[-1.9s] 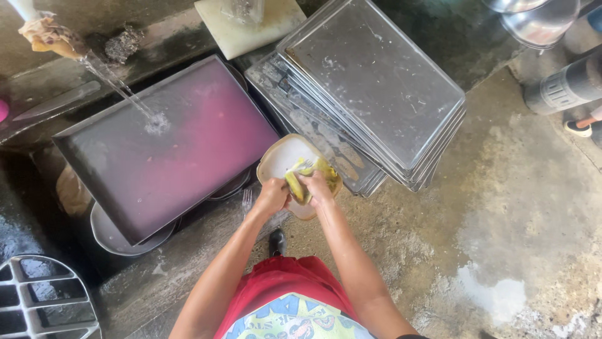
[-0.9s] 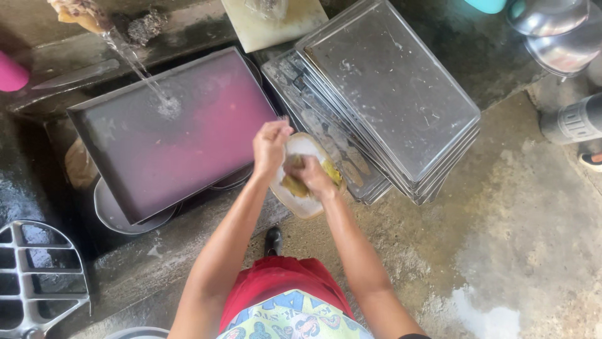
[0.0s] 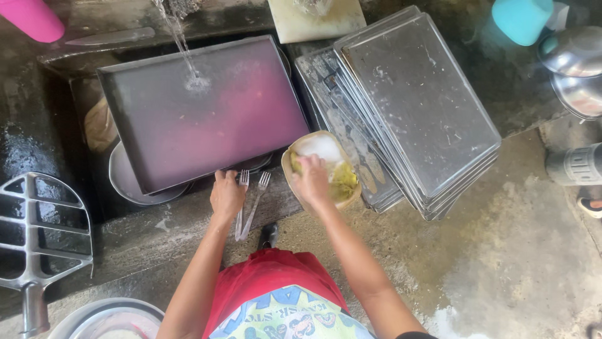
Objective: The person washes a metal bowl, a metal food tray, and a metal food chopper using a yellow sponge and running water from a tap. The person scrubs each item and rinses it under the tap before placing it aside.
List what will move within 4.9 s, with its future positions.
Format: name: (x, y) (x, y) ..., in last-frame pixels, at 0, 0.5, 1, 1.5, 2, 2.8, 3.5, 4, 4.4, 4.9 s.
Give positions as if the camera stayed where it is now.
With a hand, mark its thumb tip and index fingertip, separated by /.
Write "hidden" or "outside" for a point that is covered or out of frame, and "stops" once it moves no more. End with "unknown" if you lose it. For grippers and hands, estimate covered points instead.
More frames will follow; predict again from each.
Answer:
metal flat mixer paddle: (33, 240) (33, 240) (33, 240) (33, 240) outside (112, 257) (124, 195) (131, 179) (165, 172) (170, 197)
yellow sponge with green scouring side: (301, 165) (322, 154) (321, 141) (132, 226) (107, 177) (133, 200) (199, 201) (205, 196) (134, 226) (168, 214)
left hand: (246, 187)/(236, 174) (280, 188)/(277, 174) (251, 191)/(253, 174) (50, 297)/(20, 298) outside (98, 255)/(101, 223) (101, 197)/(88, 200) (140, 164)/(122, 166) (168, 159)/(154, 161) (177, 181)/(163, 181)
right hand: (300, 173)/(297, 158) (320, 159)/(311, 149) (325, 141)/(321, 129) (145, 202)/(122, 213) (111, 155)/(92, 154) (139, 217)/(117, 207) (198, 188)/(185, 182) (203, 198)/(198, 178) (149, 243)/(133, 233) (174, 222)/(163, 206)

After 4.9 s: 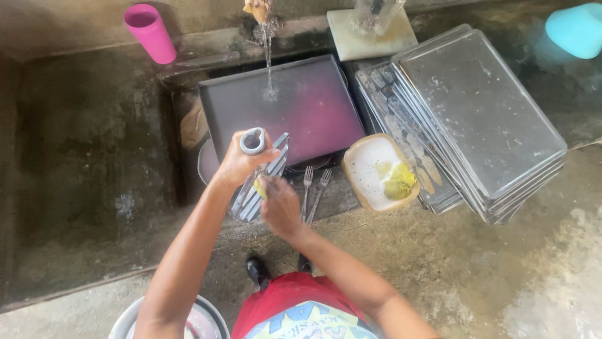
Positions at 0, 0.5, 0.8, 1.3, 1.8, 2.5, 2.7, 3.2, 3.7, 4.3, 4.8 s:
yellow sponge with green scouring side: (261, 186) (271, 196) (260, 212) (249, 213) (263, 199) (268, 197) (251, 223) (288, 202) (269, 214) (270, 195) (269, 211)
left hand: (278, 153)/(268, 152) (283, 167)/(273, 165) (276, 155)/(265, 154) (277, 154)/(267, 153) (277, 155)/(266, 154) (269, 155)/(260, 152) (270, 154)/(261, 153) (276, 155)/(266, 152) (271, 146)/(263, 142) (269, 142)/(259, 140) (275, 136)/(266, 138)
right hand: (264, 195)/(258, 179) (277, 179)/(268, 175) (264, 210)/(261, 196) (254, 222)/(249, 210) (259, 198)/(255, 188) (269, 191)/(266, 188) (252, 224)/(250, 218) (283, 199)/(281, 192) (274, 214)/(270, 206) (273, 204)/(273, 196) (271, 216)/(265, 210)

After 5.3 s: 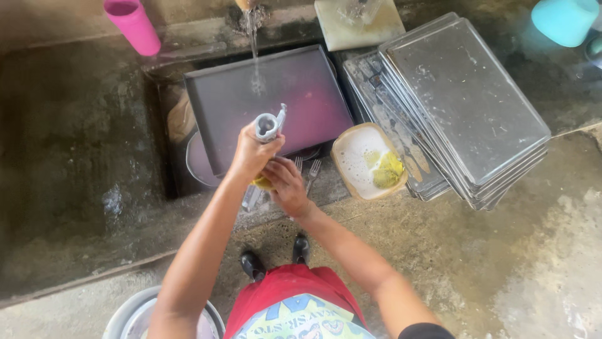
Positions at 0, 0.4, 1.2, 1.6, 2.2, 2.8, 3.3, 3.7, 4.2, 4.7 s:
metal flat mixer paddle: (265, 151) (265, 149) (267, 151) (266, 153) (262, 152) (256, 148) (257, 150) (257, 151) (258, 165) (258, 154)
yellow sponge with green scouring side: (264, 181) (258, 180) (258, 193) (259, 182) (266, 181) (265, 188) (261, 204) (266, 190) (257, 125) (266, 152)
left hand: (277, 139)/(271, 134) (278, 138)/(272, 135) (276, 137)/(271, 134) (276, 140)/(272, 137) (269, 139)/(265, 136) (265, 135)/(260, 130) (264, 135)/(258, 131) (267, 139)/(262, 135) (264, 170)/(272, 152) (237, 140)/(269, 135)
right hand: (269, 172)/(267, 168) (257, 180)/(256, 174) (253, 200)/(250, 196) (264, 185)/(260, 177) (260, 182)/(260, 174) (259, 190)/(259, 184) (269, 204)/(263, 193) (269, 198)/(268, 191) (252, 142)/(251, 109) (255, 167)/(259, 152)

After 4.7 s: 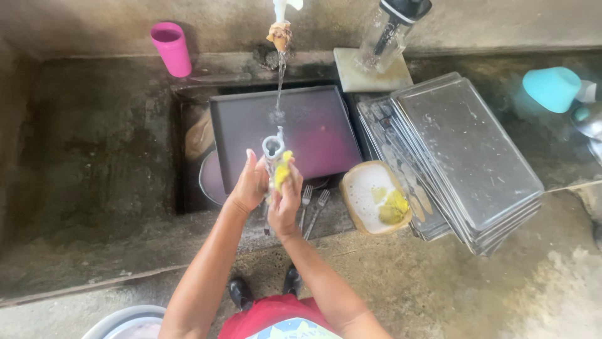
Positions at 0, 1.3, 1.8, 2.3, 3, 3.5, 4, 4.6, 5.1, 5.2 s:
metal flat mixer paddle: (272, 171) (282, 172) (287, 127) (292, 109) (263, 110) (251, 107) (278, 83) (309, 77) (259, 81) (250, 79)
yellow sponge with green scouring side: (282, 169) (370, 170) (364, 197) stops
left hand: (255, 157)/(283, 156) (297, 175)/(293, 157) (284, 106)/(286, 105) (290, 94)/(286, 87) (256, 106)/(255, 92) (230, 111)/(229, 97) (242, 87)/(258, 94) (273, 64)/(276, 65) (218, 87)/(241, 85) (215, 98)/(234, 91)
right hand: (270, 182)/(276, 168) (365, 174)/(368, 165) (284, 70)/(282, 70) (256, 67)/(256, 69) (252, 59)/(254, 62) (255, 73)/(258, 65) (314, 61)/(308, 64) (293, 99)/(300, 97) (280, 99)/(290, 92) (279, 97)/(287, 87)

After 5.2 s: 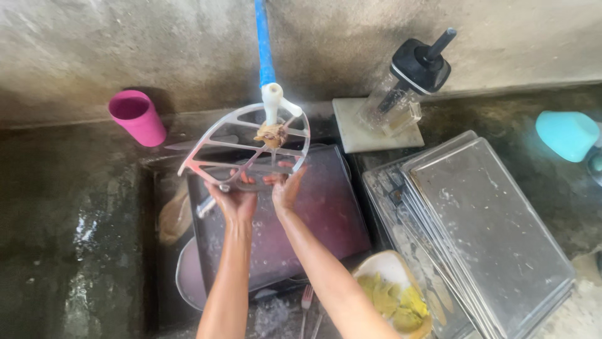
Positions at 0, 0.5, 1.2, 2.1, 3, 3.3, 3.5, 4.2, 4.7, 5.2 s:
metal flat mixer paddle: (245, 155) (228, 191) (278, 198) (289, 183) (311, 185) (319, 170) (311, 167) (245, 185) (223, 173) (246, 148)
left hand: (203, 186)/(226, 173) (200, 198)/(212, 199) (244, 183)/(254, 189) (271, 190)/(274, 176) (293, 160)/(301, 157) (295, 164)/(302, 160) (283, 164)/(290, 163) (242, 193)/(240, 177) (199, 193)/(195, 178) (216, 157)/(224, 154)
right hand: (280, 173)/(288, 159) (242, 149)/(259, 127) (260, 153)/(274, 156) (242, 169)/(252, 163) (247, 167)/(258, 162) (239, 194)/(243, 180) (252, 177)/(256, 164) (248, 144)/(252, 142) (279, 152)/(273, 154) (310, 127)/(299, 129)

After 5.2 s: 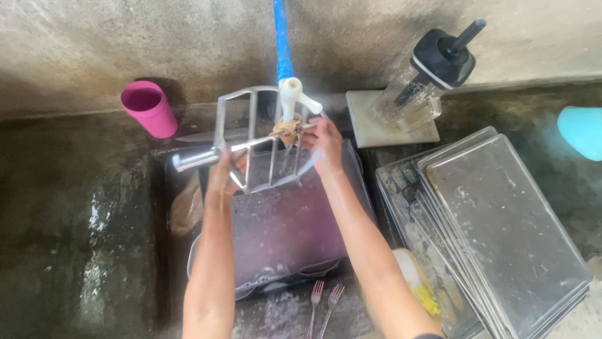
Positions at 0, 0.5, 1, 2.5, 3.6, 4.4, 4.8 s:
metal flat mixer paddle: (259, 142) (333, 136) (316, 138) (241, 152) (276, 194) (310, 189) (283, 190)
left hand: (228, 150)/(235, 147) (313, 159)/(297, 139) (284, 175)/(273, 136) (190, 165)/(208, 162) (228, 188)/(232, 191) (288, 173)/(289, 158) (275, 172)/(269, 152)
right hand: (325, 123)/(314, 124) (394, 151)/(383, 146) (377, 148)/(366, 142) (294, 124)/(286, 125) (266, 158)/(268, 132) (288, 157)/(288, 142) (261, 161)/(260, 135)

